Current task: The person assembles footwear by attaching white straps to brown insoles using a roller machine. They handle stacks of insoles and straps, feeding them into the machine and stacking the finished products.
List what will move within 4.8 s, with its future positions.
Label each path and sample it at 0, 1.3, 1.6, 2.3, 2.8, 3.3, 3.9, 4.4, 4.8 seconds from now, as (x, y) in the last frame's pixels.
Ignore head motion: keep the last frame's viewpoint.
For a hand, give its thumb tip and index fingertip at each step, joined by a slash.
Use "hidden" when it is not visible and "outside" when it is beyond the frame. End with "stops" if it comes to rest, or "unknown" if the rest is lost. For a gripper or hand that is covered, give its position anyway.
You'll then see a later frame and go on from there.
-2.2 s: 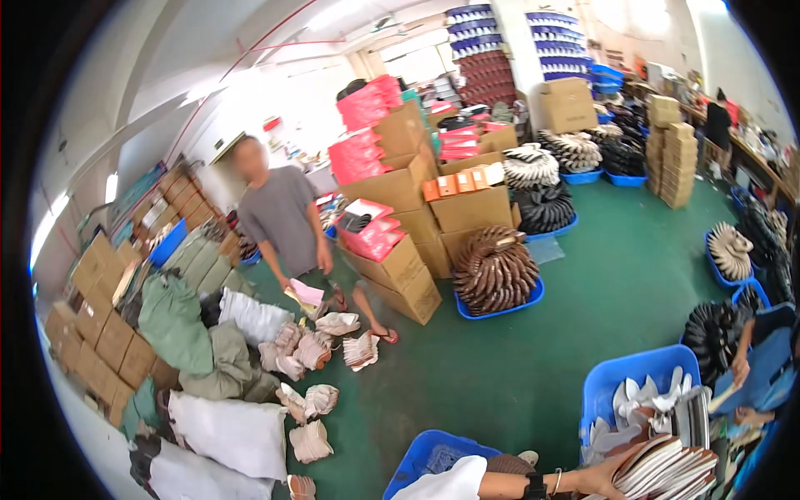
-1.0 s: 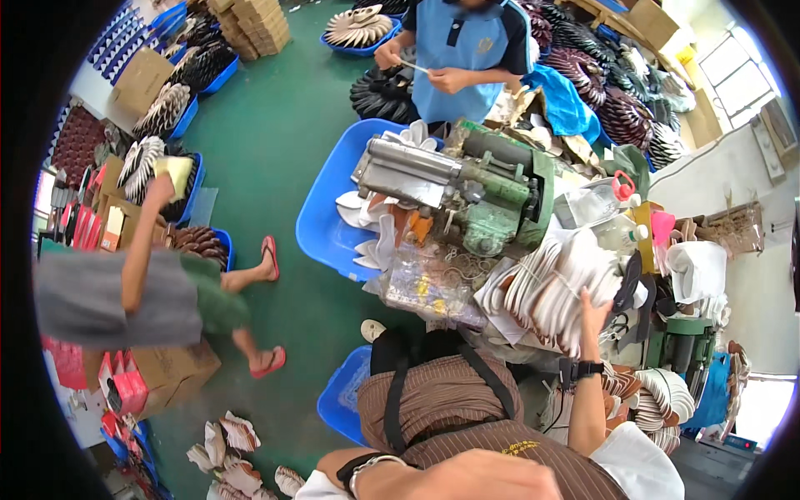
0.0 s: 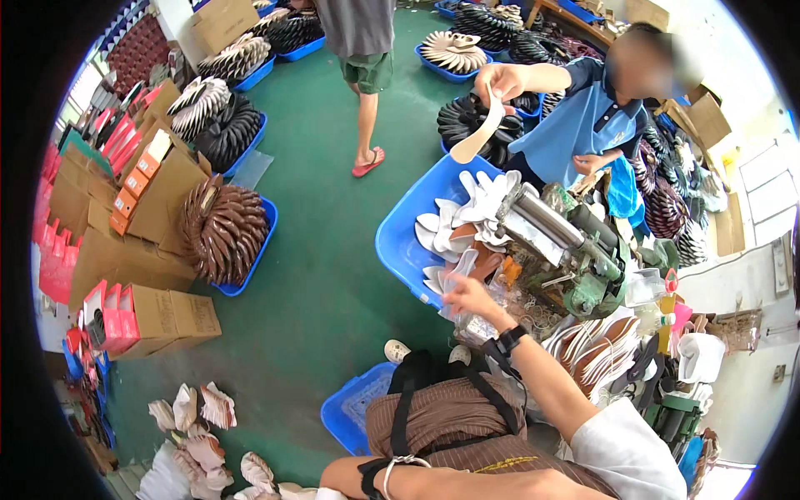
large stack of brown and white insoles: (600, 350) (652, 365) (651, 362) (681, 397) (730, 381) (740, 338) (676, 224) (625, 175) (469, 159)
small bunch of brown insoles: hidden hidden hidden hidden hidden hidden hidden (580, 262) (566, 272)
left hand: outside (601, 348)/(585, 314) (591, 341)/(580, 315) (595, 344)/(588, 312) (641, 391)/(634, 339) (616, 391)/(594, 296) (558, 343)/(492, 236) (490, 279)/(454, 221) (375, 183)/(398, 185)
right hand: (455, 293)/(455, 276) (592, 349)/(609, 370) (590, 348)/(616, 365) (660, 417)/(662, 400) (649, 406)/(646, 379) (617, 402)/(637, 349) (553, 342)/(589, 303) (538, 304)/(567, 286) (537, 316)/(558, 296)

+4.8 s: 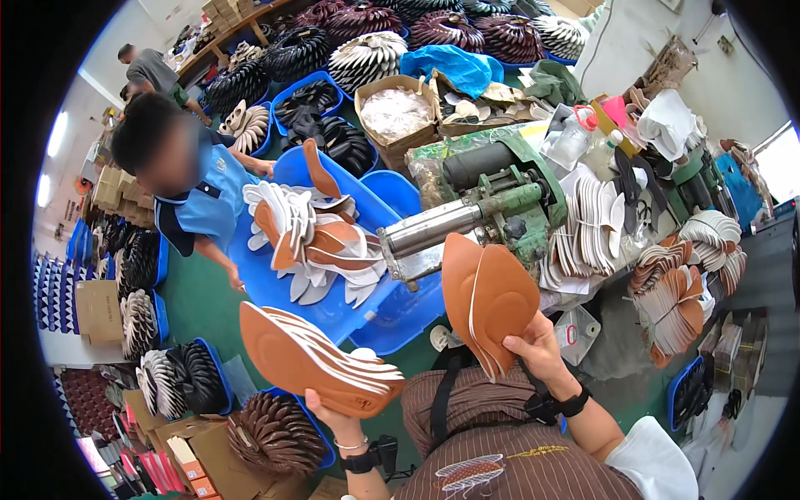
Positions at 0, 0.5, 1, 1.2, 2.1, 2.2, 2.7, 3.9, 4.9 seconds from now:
large stack of brown and white insoles: (315, 362) (337, 359) (348, 389) (336, 365) (327, 315) (327, 315) (362, 292) (360, 318) (368, 311)
small bunch of brown insoles: (488, 300) (496, 299) (443, 270) (459, 289) (434, 263) (429, 273) (392, 205) hidden hidden
left hand: (303, 392)/(314, 358) (320, 393)/(330, 360) (331, 414)/(341, 387) (316, 388)/(329, 365) (309, 336)/(326, 317) (309, 335)/(324, 315) (375, 322)/(335, 300) (338, 333)/(352, 314) (391, 322)/(343, 305)
right hand: (504, 341)/(505, 299) (503, 340)/(500, 313) (452, 297)/(451, 271) (469, 315)/(475, 282) (449, 293)/(451, 271) (446, 303)/(449, 280) (392, 330)/(404, 290) (449, 315)/(448, 304) (443, 324)/(442, 302)

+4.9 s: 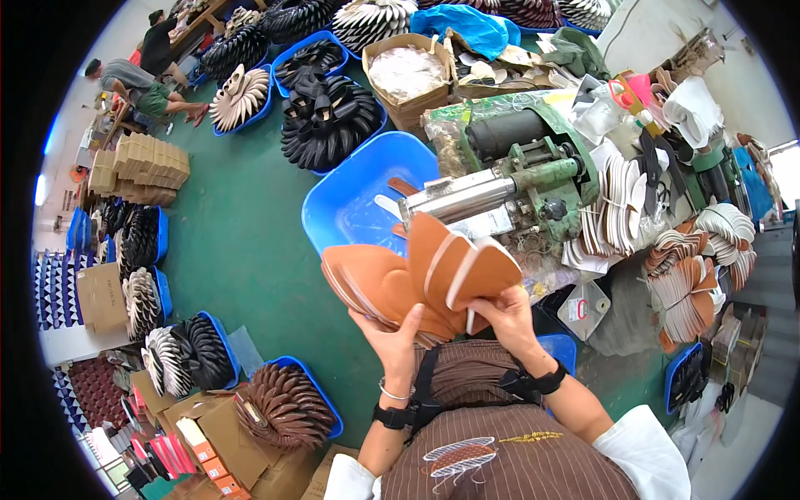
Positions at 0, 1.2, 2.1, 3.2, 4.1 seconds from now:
large stack of brown and white insoles: (388, 294) (402, 304) (406, 298) stops
small bunch of brown insoles: (460, 269) (464, 238) hidden hidden hidden
left hand: (413, 306)/(359, 286) (399, 327)/(374, 288) (424, 331)/(416, 293) (433, 313)/(419, 299) (426, 308)/(413, 285)
right hand: (470, 307)/(469, 284) (456, 285)/(455, 267) (460, 324)/(454, 290) (441, 309)/(440, 285) (448, 274)/(446, 264)

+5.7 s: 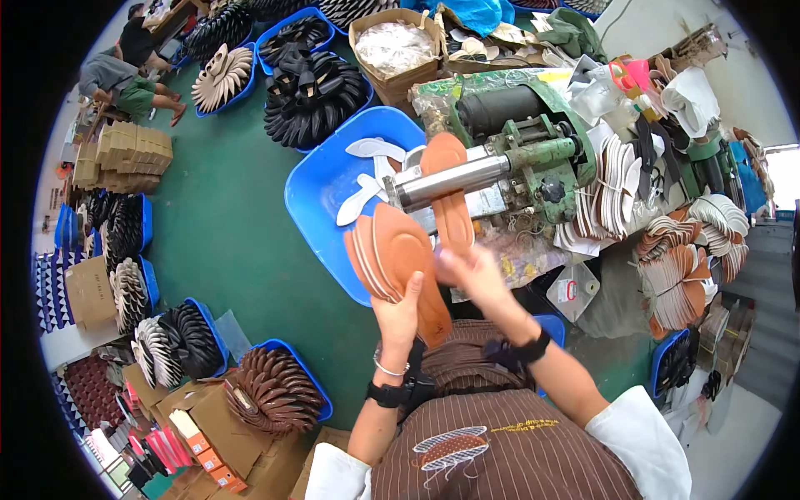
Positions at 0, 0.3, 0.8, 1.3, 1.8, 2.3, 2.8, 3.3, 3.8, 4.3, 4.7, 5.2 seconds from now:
large stack of brown and white insoles: (394, 265) (389, 272) (399, 273) (393, 275) (391, 284) (362, 280) (390, 277) (416, 280) hidden hidden hidden hidden
brown insole: hidden (473, 222) (445, 180) hidden hidden hidden hidden hidden hidden hidden hidden hidden
brown insole: hidden hidden hidden hidden hidden (458, 261) (465, 259) (433, 160) hidden hidden hidden hidden
brown insole: hidden hidden hidden hidden hidden hidden hidden (416, 280) (446, 237) hidden hidden hidden
tied bundle of brown and white insoles: hidden hidden hidden hidden hidden hidden hidden hidden hidden (613, 163) (608, 170) (620, 215)
left hand: (416, 272)/(397, 259) (412, 273)/(392, 260) (421, 275)/(399, 259) (397, 274)/(402, 266) (370, 272)/(384, 264) (338, 262)/(367, 251) (379, 262)/(386, 253) (412, 258)/(417, 267) (418, 277)/(417, 295) (439, 276)/(438, 278) (558, 253)/(541, 210) (600, 224)/(568, 197)
right hand: (444, 264)/(441, 254) (470, 243)/(466, 235) (433, 281)/(431, 276) (430, 299)/(428, 294) (429, 316)/(425, 311) (480, 298)/(476, 290) (480, 296)/(478, 291) (443, 316)/(438, 312) (457, 267)/(452, 266) (582, 235)/(606, 229) (589, 194)/(599, 184) (602, 193)/(621, 180)

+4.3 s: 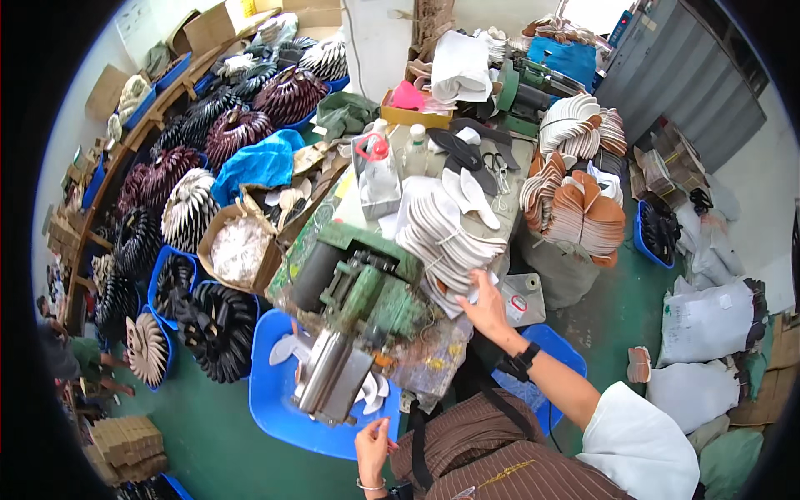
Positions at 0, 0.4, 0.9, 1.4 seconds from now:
tied bundle of brown and white insoles: (431, 219) (431, 230) (458, 272) (452, 290)
left hand: (386, 421)/(390, 420) (446, 339)/(409, 319) (449, 296)/(415, 294) (441, 316)/(413, 317)
right hand: (458, 297)/(473, 272) (437, 261)/(442, 238) (460, 228)/(465, 200) (484, 209)/(479, 193)

